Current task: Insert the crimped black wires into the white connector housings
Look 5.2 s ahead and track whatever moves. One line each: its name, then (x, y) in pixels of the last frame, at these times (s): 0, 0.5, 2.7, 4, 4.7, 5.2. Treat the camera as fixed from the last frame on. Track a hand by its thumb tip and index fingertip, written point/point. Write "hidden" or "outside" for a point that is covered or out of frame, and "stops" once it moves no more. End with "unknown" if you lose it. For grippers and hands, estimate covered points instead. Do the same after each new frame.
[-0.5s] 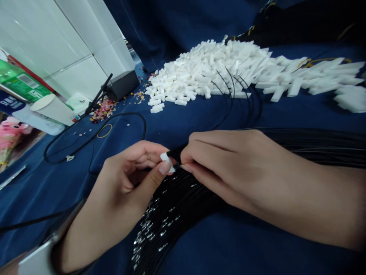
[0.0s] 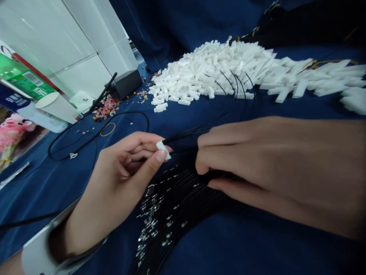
white connector housing: (164, 150) (164, 152) (169, 171) (166, 165) stops
crimped black wire: hidden (205, 157) (199, 172) (200, 166) (199, 168) (199, 171)
left hand: (170, 152)/(170, 144) (169, 159)/(168, 149) (183, 174)/(179, 170) (173, 163)/(173, 165) (175, 164)/(177, 161) (172, 166)/(173, 168)
right hand: (209, 171)/(216, 183) (201, 153)/(201, 164) (210, 171)/(223, 209) (212, 167)/(197, 173) (215, 168)/(196, 173) (212, 183)/(204, 193)

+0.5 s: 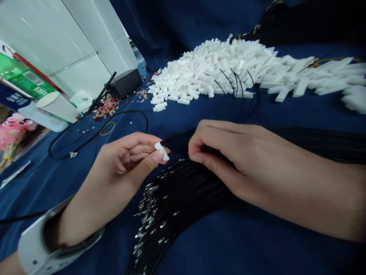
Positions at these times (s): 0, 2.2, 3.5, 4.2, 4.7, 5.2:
white connector housing: (162, 151) (166, 170) (164, 164) stops
crimped black wire: (203, 156) (196, 171) (198, 165) (197, 166) (197, 170) (195, 170)
left hand: (167, 158)/(166, 148) (180, 173)/(176, 169) (170, 162)/(170, 164) (173, 163)/(175, 160) (170, 164)/(171, 166) (171, 166)/(172, 163)
right hand: (199, 152)/(199, 163) (206, 169)/(220, 207) (209, 166)/(194, 172) (212, 167)/(194, 172) (209, 181)/(201, 192) (204, 176)/(192, 178)

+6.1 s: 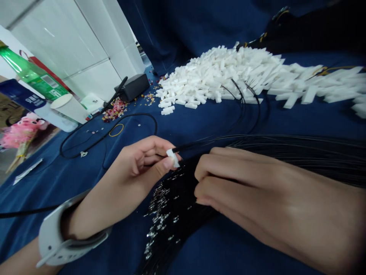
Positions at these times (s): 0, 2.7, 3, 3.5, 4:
white connector housing: (173, 158) (172, 160) (172, 160) (173, 161) (179, 166)
left hand: (182, 159)/(180, 156) (179, 158)/(178, 157) (180, 158)/(177, 156) (181, 159)/(179, 159) (188, 162)/(186, 163)

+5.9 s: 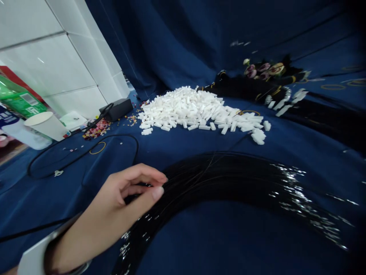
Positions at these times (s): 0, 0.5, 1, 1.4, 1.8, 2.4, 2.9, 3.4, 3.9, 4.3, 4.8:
white connector housing: hidden hidden hidden (189, 121) (151, 166) (146, 166) (150, 173) (147, 171) (156, 179) (158, 180) (161, 183)
crimped black wire: hidden hidden hidden hidden hidden (176, 170) (173, 159) (174, 172) (175, 176) (175, 175) (176, 179)
left hand: (165, 186)/(167, 183) (168, 206)/(182, 185) (166, 199)/(179, 186) (155, 180)/(164, 178) (156, 175)/(157, 161) (150, 169)/(153, 163) (156, 174)/(163, 174) (152, 172)/(157, 166) (160, 181)/(166, 177) (160, 184)/(166, 183) (161, 183)/(166, 192)

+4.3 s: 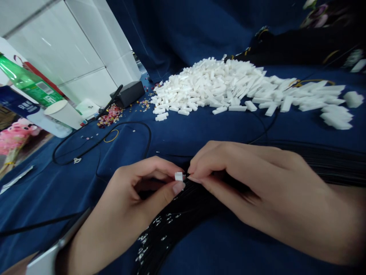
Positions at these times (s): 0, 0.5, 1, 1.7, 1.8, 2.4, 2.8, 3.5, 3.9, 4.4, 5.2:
white connector housing: (179, 178) (183, 182) (170, 169) (171, 173) (171, 173) (172, 175) (172, 177) (171, 197) (175, 205) (162, 164) (167, 171)
crimped black wire: hidden hidden hidden (200, 170) (200, 172) (199, 168) (200, 171) (199, 183) (198, 198) hidden hidden
left hand: (182, 182)/(192, 184) (183, 182)/(192, 196) (175, 172)/(175, 172) (177, 172)/(178, 176) (178, 174)/(177, 177) (179, 177)/(177, 176) (180, 178)/(178, 179) (182, 206)/(179, 193) (192, 217)/(184, 202) (171, 160)/(167, 159) (176, 179)/(171, 172)
right hand: (203, 162)/(199, 174) (203, 176)/(201, 196) (194, 193)/(203, 204) (197, 168)/(202, 179) (197, 168)/(202, 179) (196, 167)/(200, 174) (198, 171)/(200, 178) (210, 230)/(195, 204) (202, 236)/(181, 224) (205, 145)/(197, 150) (205, 167)/(203, 171)

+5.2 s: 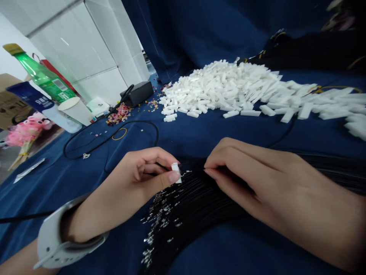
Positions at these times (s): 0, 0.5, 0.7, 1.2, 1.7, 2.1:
white connector housing: (176, 173) (182, 180) (183, 181) (186, 186) (174, 163) (177, 171)
crimped black wire: (213, 167) (212, 173) (212, 174) (211, 179) hidden hidden
left hand: (186, 182)/(181, 175) (194, 188)/(189, 182) (194, 192)/(189, 186) (194, 195)/(194, 187) (185, 173)/(181, 161) (187, 179)/(183, 167)
right hand: (217, 172)/(214, 175) (215, 172)/(211, 178) (216, 175)/(213, 184) (218, 175)/(211, 188) (209, 183)/(211, 199) (231, 169)/(211, 175)

